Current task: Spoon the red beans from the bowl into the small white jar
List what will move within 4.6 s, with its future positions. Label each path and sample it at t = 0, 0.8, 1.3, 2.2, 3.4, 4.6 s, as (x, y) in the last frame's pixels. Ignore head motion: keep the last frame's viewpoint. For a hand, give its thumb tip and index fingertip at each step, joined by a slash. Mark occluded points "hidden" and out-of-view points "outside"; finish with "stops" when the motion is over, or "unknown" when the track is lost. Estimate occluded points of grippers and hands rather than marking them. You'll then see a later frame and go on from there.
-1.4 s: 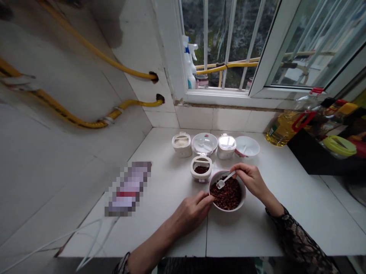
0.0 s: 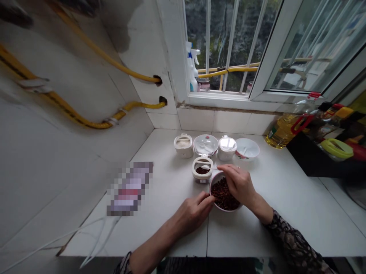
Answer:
small white plastic spoon: (212, 168) (225, 180) (227, 181) (218, 162) (226, 180) (212, 168)
right hand: (229, 172)/(218, 169) (236, 172)/(230, 175) (237, 173)/(230, 176) (232, 163)/(226, 161) (237, 170)/(231, 173) (229, 173)/(218, 169)

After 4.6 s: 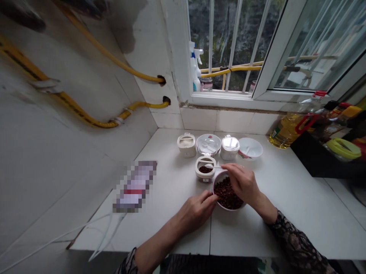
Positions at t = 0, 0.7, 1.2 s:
small white plastic spoon: (215, 167) (228, 177) (226, 180)
right hand: (232, 172)/(221, 168) (239, 171)/(232, 173) (236, 174)/(229, 177)

